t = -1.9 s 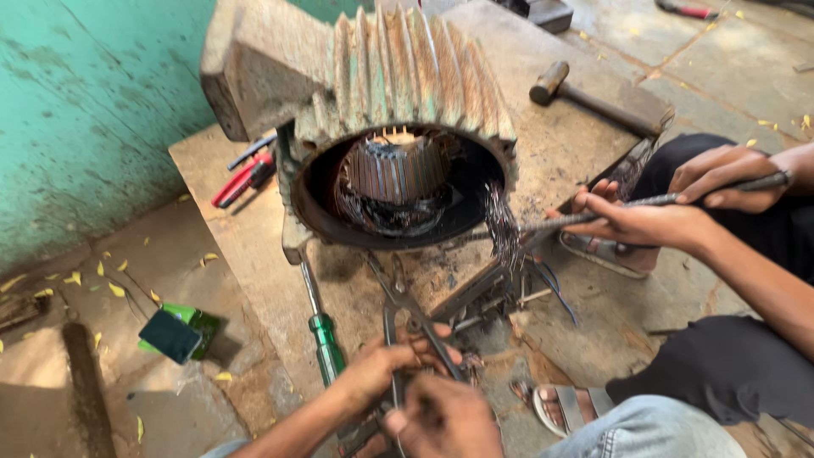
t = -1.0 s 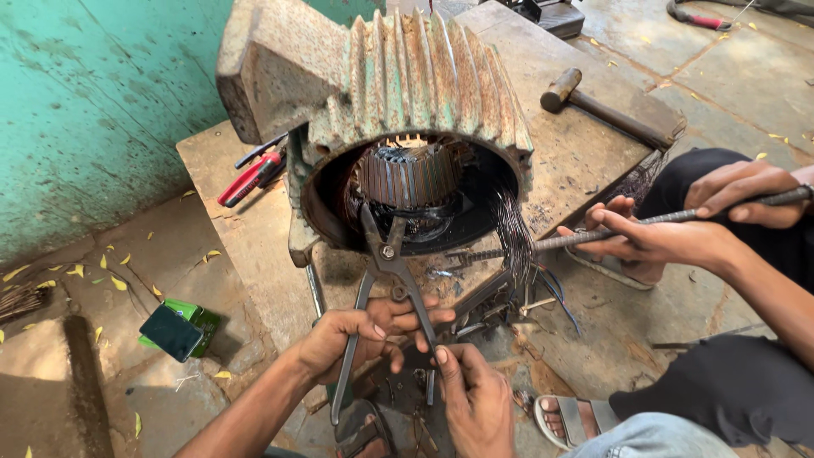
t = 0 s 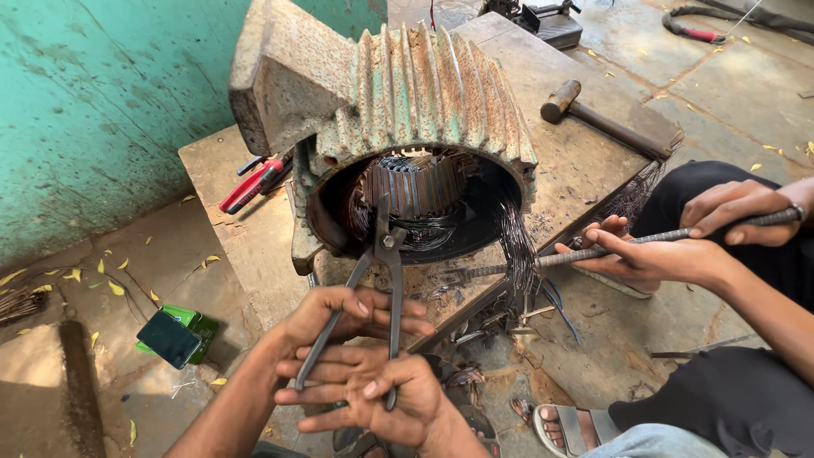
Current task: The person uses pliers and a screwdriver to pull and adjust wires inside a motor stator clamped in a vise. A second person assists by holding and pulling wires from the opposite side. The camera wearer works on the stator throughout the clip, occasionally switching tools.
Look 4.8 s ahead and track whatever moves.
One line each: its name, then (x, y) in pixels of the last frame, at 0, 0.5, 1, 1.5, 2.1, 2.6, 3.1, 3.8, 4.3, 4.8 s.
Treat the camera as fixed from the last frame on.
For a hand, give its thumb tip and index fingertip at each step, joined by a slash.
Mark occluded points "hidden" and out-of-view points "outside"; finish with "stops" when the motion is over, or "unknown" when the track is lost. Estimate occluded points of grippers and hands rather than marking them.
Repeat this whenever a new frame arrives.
metal cutting snips: (382, 265) (387, 266) (386, 266) (399, 263) (393, 260) (406, 265) (373, 273) (385, 275) (365, 287) (266, 306)
left hand: (363, 308)/(415, 316) (368, 271)/(408, 306) (399, 303)/(401, 321) (427, 303)/(410, 312) (392, 299)/(427, 297) (417, 296)/(422, 298) (389, 306)/(382, 304) (425, 310)/(401, 321) (374, 307)/(354, 340) (287, 297)/(303, 313)
right hand: (376, 381)/(307, 354) (387, 350)/(330, 352) (610, 223)/(589, 199) (404, 365)/(385, 361) (400, 368)/(367, 352) (509, 291)/(489, 293) (605, 233)/(602, 224) (388, 369)/(378, 363) (412, 271)/(410, 224) (433, 284)/(436, 244)

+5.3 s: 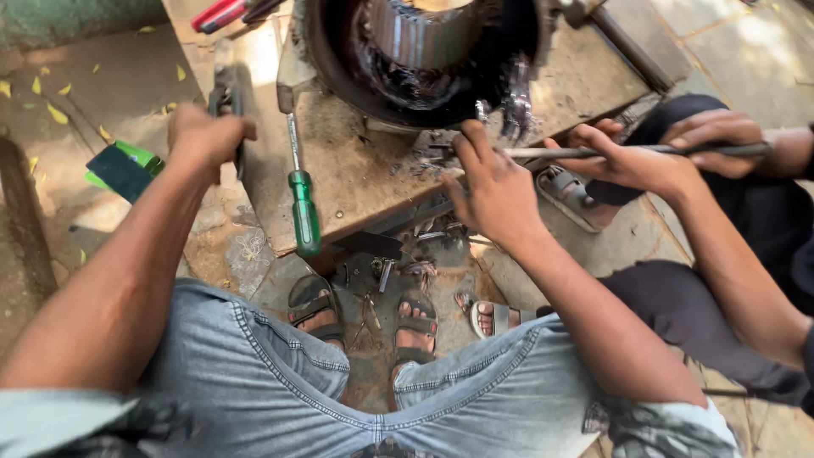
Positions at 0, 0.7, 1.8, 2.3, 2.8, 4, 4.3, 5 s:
metal cutting snips: (228, 108) (261, 111) hidden (269, 113) stops
small bundle of winding wires: (482, 114) (480, 128) (477, 150) (512, 138) (489, 142) (485, 136) stops
left hand: (247, 134)/(230, 143) (261, 107)/(254, 114) (314, 136)/(313, 133) (244, 91)/(256, 123) (263, 106)/(265, 135) (266, 126)/(251, 136) (262, 138)/(245, 150) (268, 129)/(254, 146)
right hand: (444, 184)/(457, 145) (429, 178)/(454, 166) (501, 179)/(449, 164) (549, 174)/(497, 171) (552, 134)/(452, 173) (526, 174)/(466, 198) (489, 177)/(478, 189) (570, 135)/(553, 129)

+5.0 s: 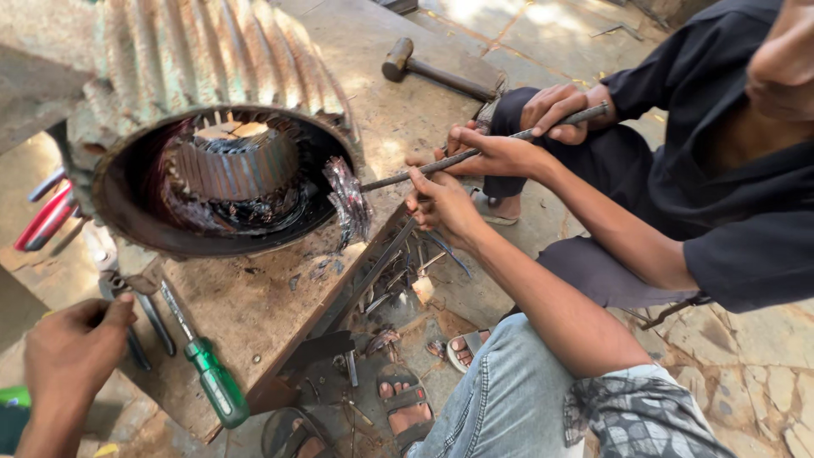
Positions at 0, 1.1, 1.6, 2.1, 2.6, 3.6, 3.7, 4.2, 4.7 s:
ribbed steel rod: (483, 148) (313, 406) (284, 411) (113, 361) (88, 326) (100, 348) (89, 328) (89, 330) (117, 354)
left hand: (129, 297)/(124, 318) (306, 358)/(325, 394) outside (93, 414)/(116, 413) (61, 406)/(41, 359) (35, 440)/(44, 394) (36, 428)/(45, 351) (26, 412)/(44, 336) (53, 433)/(74, 355)
right hand: (422, 171)/(409, 169) (361, 341)/(360, 323) (348, 386)/(344, 359) (366, 363)/(367, 346) (370, 357)/(373, 342) stops

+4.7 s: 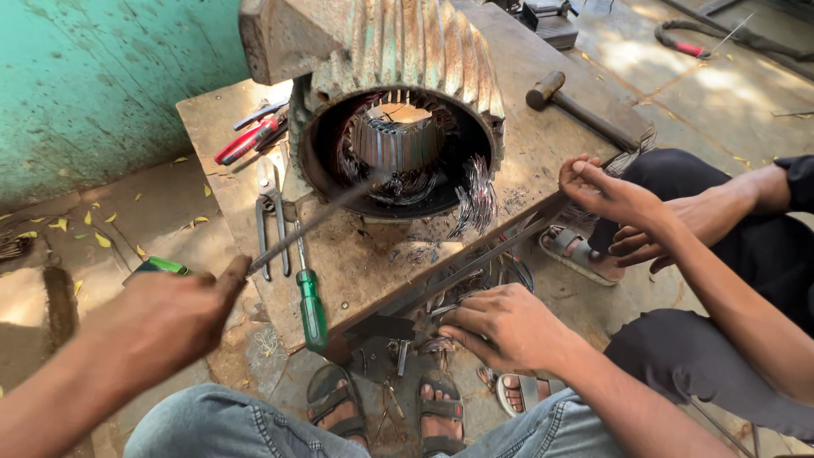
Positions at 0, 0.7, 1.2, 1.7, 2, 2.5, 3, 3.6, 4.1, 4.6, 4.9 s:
ribbed steel rod: (254, 265) (274, 287) (259, 335) (229, 203) (228, 211) (217, 204) (232, 207) (220, 214) (230, 203) stops
green-handled screwdriver: (305, 275) (305, 275) (305, 275) (305, 275) (305, 275) (305, 275) (305, 275) (305, 275) (305, 275) (282, 268) (297, 255)
left hand: (220, 293)/(247, 247) (260, 327)/(260, 302) (246, 407)/(247, 388) (251, 185)/(252, 193) (242, 211)/(239, 216) (230, 219)/(214, 223) (239, 219)/(217, 213) (246, 213)/(218, 208) (299, 246)/(279, 254) (289, 243)/(266, 258) (297, 227)/(280, 234)
right hand: (448, 338)/(452, 328) (452, 334)/(454, 325) (446, 339)/(450, 329) (443, 337)/(444, 324) (443, 326)/(442, 316) (441, 317)/(448, 306) (446, 319)/(449, 309) (444, 319)/(443, 307) (439, 317)/(443, 306) (442, 320)/(452, 311) (445, 325)/(438, 306)

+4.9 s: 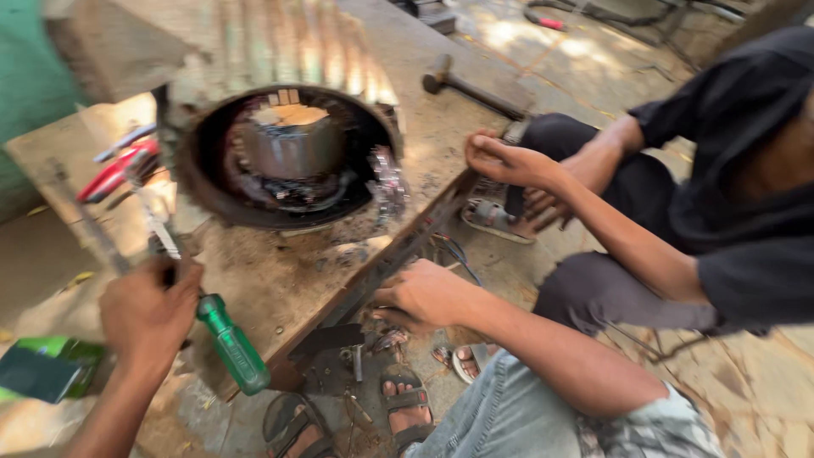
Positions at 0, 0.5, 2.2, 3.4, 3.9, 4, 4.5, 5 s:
green-handled screwdriver: (197, 290) (313, 306) (374, 298) (349, 312) (343, 313) (352, 316) (352, 334) (371, 330)
left hand: (191, 259)/(172, 272) (335, 346)/(327, 367) (104, 23)/(87, 74) outside outside outside outside outside
right hand: (375, 318)/(364, 301) (333, 407)/(347, 361) (386, 359)/(389, 379) (371, 342)/(371, 388) (391, 364)/(369, 416) (393, 371)/(370, 415) (390, 422)/(385, 432) (399, 416)/(393, 417)

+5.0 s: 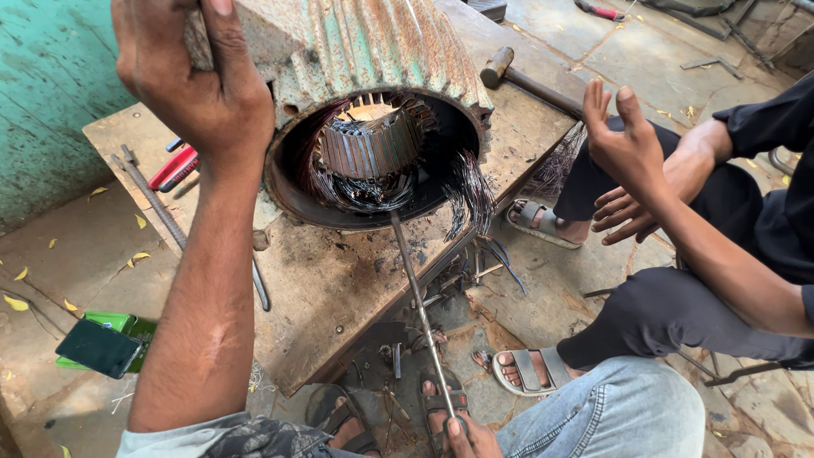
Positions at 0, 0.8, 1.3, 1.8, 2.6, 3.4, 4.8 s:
green-handled screwdriver: (427, 331) (430, 322) (426, 322) (425, 326) (423, 331) (426, 325) (414, 308)
left hand: outside outside/(222, 4) outside/(225, 1) outside/(219, 4) outside outside/(218, 6) (183, 24)/(190, 43)
right hand: (453, 420)/(443, 419) (474, 406)/(450, 434) (465, 420)/(442, 433) unknown

